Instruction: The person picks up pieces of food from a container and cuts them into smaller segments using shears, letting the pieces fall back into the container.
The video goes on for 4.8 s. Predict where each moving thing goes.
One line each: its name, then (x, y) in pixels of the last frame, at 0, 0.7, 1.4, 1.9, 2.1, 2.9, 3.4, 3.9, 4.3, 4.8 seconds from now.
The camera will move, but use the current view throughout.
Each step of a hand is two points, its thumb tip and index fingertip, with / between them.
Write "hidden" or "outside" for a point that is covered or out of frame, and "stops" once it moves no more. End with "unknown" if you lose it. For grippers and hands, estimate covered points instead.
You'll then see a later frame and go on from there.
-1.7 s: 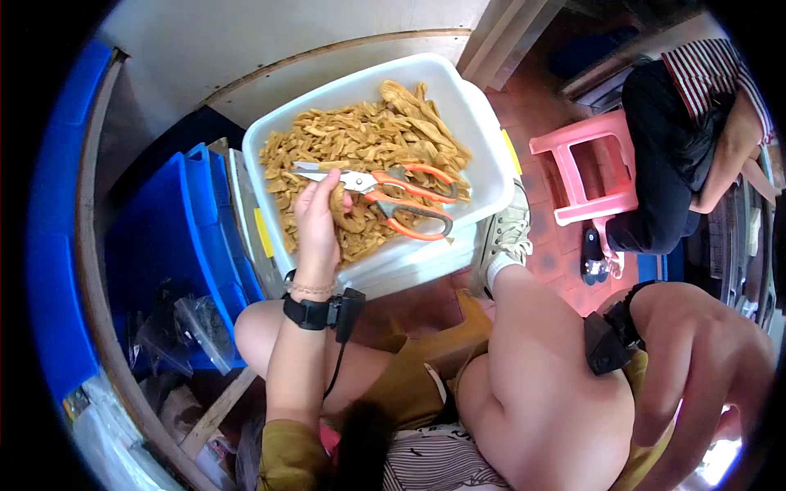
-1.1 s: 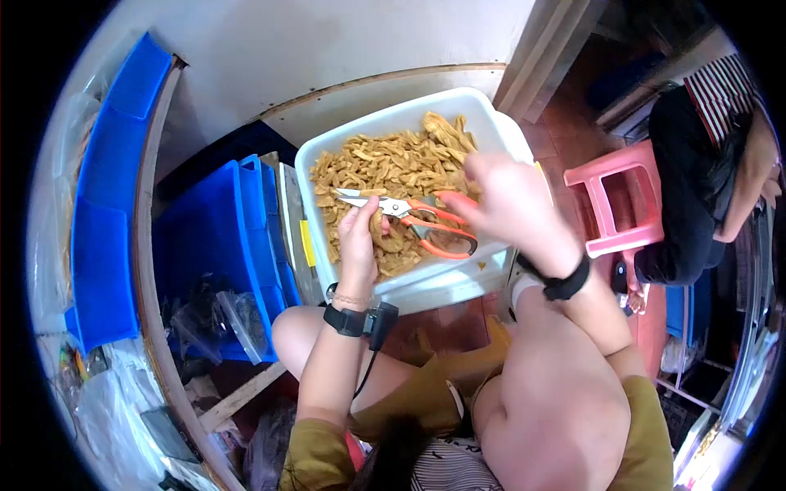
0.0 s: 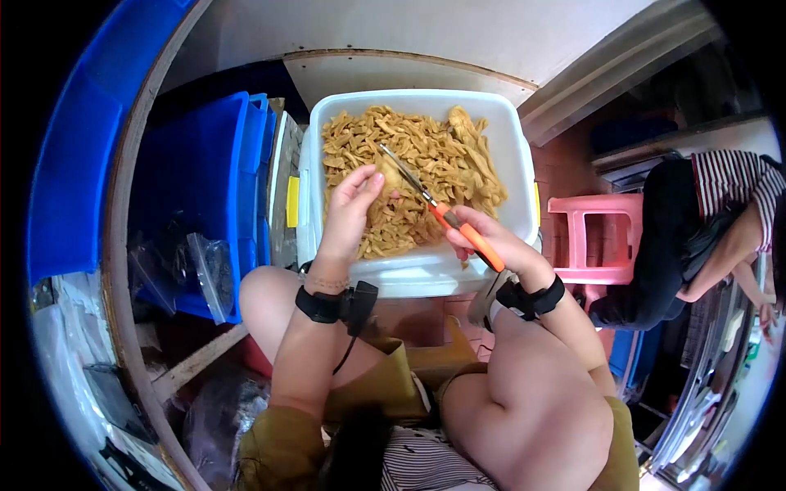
orange-handled shears: (436, 207) (440, 206) (443, 212) (450, 207) (455, 198) (448, 212) stops
yellow-brown strip of food: (388, 179) (404, 182) (400, 179) (399, 176) (387, 178) (397, 178) (394, 184) stops
left hand: (382, 173)/(392, 169) (397, 178)/(401, 180) (389, 174)/(400, 167) (393, 176)/(402, 171) (381, 168)/(393, 168) (396, 173)/(405, 177) (401, 178)/(407, 176) (399, 176)/(400, 170) (396, 174)/(399, 168) (398, 178)/(405, 174)
right hand: (442, 229)/(454, 231) (439, 226)/(462, 231) (449, 225)/(449, 237) (451, 223)/(459, 231) (451, 220)/(470, 226) (446, 240)/(469, 232) (444, 242)/(467, 231) (443, 237)/(470, 233) (442, 236)/(465, 230) (440, 238)/(461, 234)

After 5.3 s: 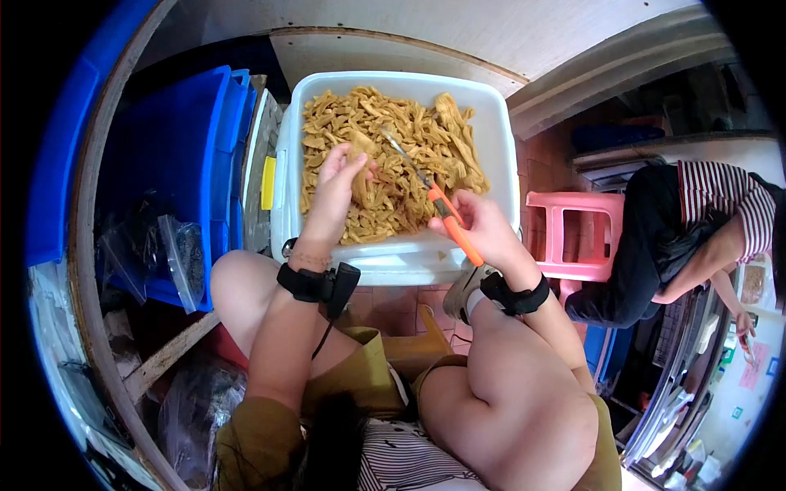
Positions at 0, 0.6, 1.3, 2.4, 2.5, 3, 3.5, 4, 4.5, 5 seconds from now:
orange-handled shears: (434, 191) (425, 200) (423, 199) (445, 181) (438, 192) (421, 199) (415, 196) (420, 197) stops
left hand: (367, 151)/(371, 149) (379, 161)/(368, 151) (378, 159)/(362, 152) (375, 173)/(362, 150) (371, 164)/(361, 144) (363, 149)/(357, 134) (361, 143)/(368, 144) (375, 154)/(379, 152) (382, 164)/(384, 159) (359, 152)/(349, 140)
right hand: (430, 222)/(455, 222) (423, 232)/(450, 223) (417, 228)/(450, 227) (437, 212)/(469, 216) (435, 224)/(465, 218) (417, 231)/(449, 221) (414, 229)/(445, 222) (416, 229)/(442, 222) (423, 225)/(453, 221) (421, 232)/(452, 222)

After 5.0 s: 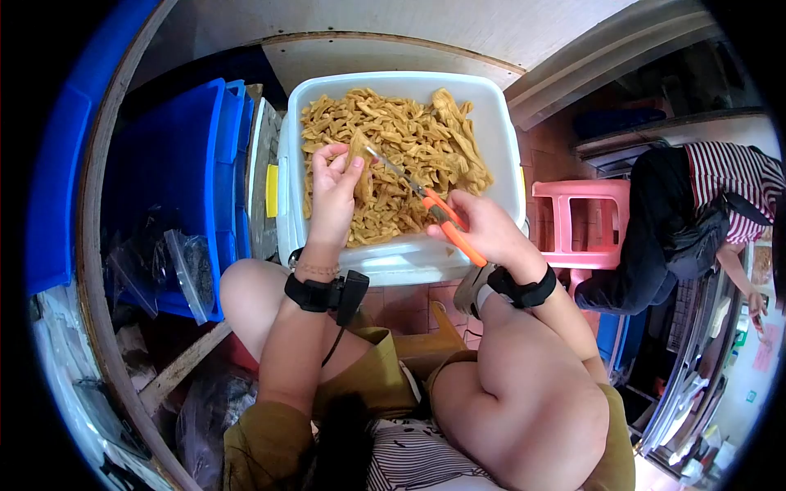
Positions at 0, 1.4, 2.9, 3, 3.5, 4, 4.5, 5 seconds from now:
yellow-brown strip of food: (359, 162) (368, 159) (384, 167) (378, 163) (361, 156) (374, 166) (365, 166) (376, 181)
left hand: (358, 154)/(347, 143) (377, 156)/(383, 153) (383, 169)/(386, 165) (375, 166)/(381, 158) (356, 151)/(352, 137) (371, 158)/(366, 154) (362, 153)/(358, 151) (379, 169)/(376, 166)

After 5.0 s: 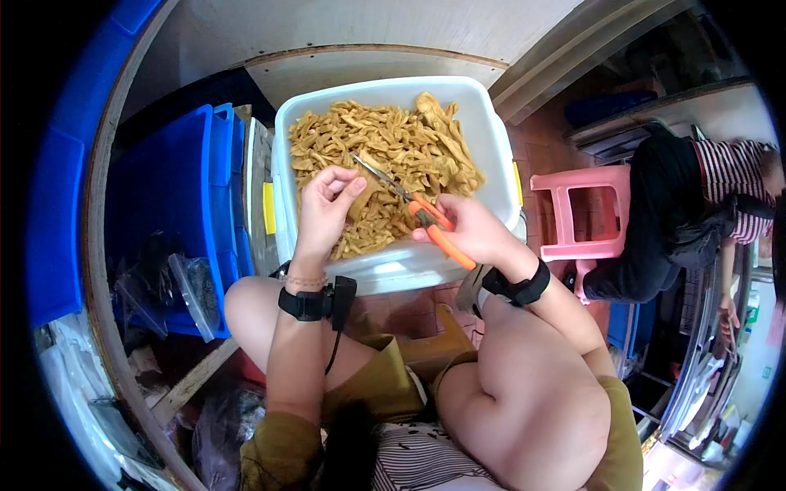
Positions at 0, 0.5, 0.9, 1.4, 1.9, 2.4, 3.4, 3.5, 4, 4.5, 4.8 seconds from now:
yellow-brown strip of food: (362, 193) (346, 177) (332, 173) (328, 175) (328, 176) (333, 178) (338, 179) (344, 185) (355, 187) (351, 188) (354, 180)
left hand: (364, 180)/(361, 178) (343, 167)/(342, 163) (333, 164)/(333, 162) (336, 170)/(331, 165) (336, 169)/(332, 163) (342, 168)/(337, 159) (330, 161)/(327, 156) (338, 163)/(334, 159) (357, 168)/(353, 168) (368, 176)/(362, 175) (368, 174)/(363, 165)
right hand: (414, 236)/(440, 223) (418, 224)/(448, 221) (419, 237)/(442, 232) (418, 231)/(443, 239) (416, 231)/(442, 245) (416, 226)/(439, 242) (413, 238)/(439, 236) (416, 240)/(435, 233) (412, 237)/(442, 227) stops

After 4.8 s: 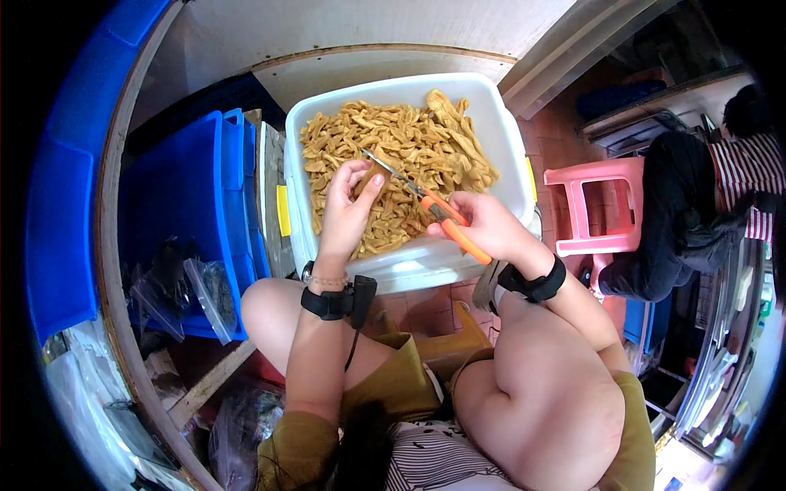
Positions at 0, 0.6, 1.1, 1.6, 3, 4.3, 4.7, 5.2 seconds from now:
yellow-brown strip of food: (367, 180) (352, 175) (353, 176) (354, 183) (348, 179) (367, 171) (358, 177) (350, 176)
left hand: (381, 174)/(375, 165) (347, 164)/(354, 157) (345, 167)/(349, 163) (361, 176)/(354, 170) (359, 165)/(364, 163) (367, 170)/(364, 166) (344, 166)/(351, 165) (338, 162)/(354, 166)

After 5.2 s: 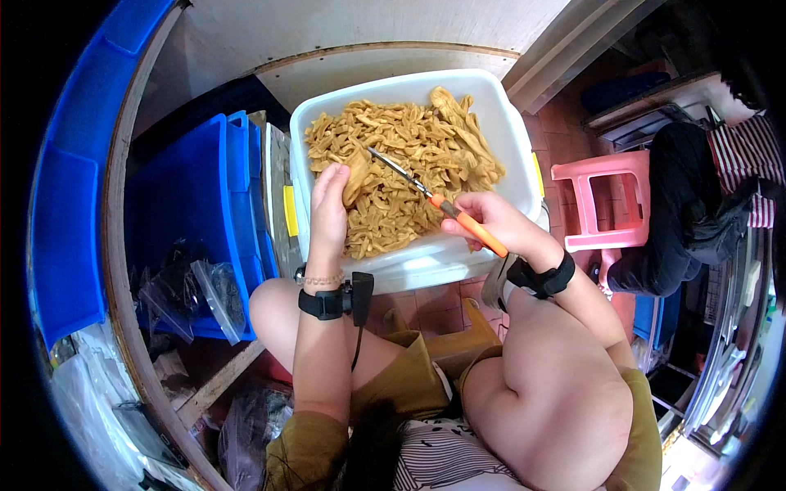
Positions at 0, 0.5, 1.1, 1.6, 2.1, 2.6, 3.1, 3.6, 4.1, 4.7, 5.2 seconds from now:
yellow-brown strip of food: (355, 176) (368, 185) (353, 175) (380, 185) (383, 187) (378, 189) (391, 196) (404, 206) (367, 181) (378, 186) (358, 179)
left hand: (342, 162)/(359, 166) (356, 174)/(361, 179) (341, 160)/(356, 167) (370, 167)/(376, 178) (372, 169)/(381, 169) (368, 170)/(370, 167) (384, 178)/(387, 182) (401, 188)/(407, 200) (354, 166)/(367, 156) (382, 172)/(385, 184) (361, 165)/(372, 168)
right hand: (439, 224)/(464, 230) (438, 226)/(461, 233) (439, 231)/(462, 233) (433, 229)/(458, 230) (430, 231)/(458, 222) (432, 232)/(461, 230) (433, 232)/(463, 228) (439, 223)/(456, 237) (442, 217)/(468, 218) (432, 237)/(461, 228) (434, 241)/(470, 220)

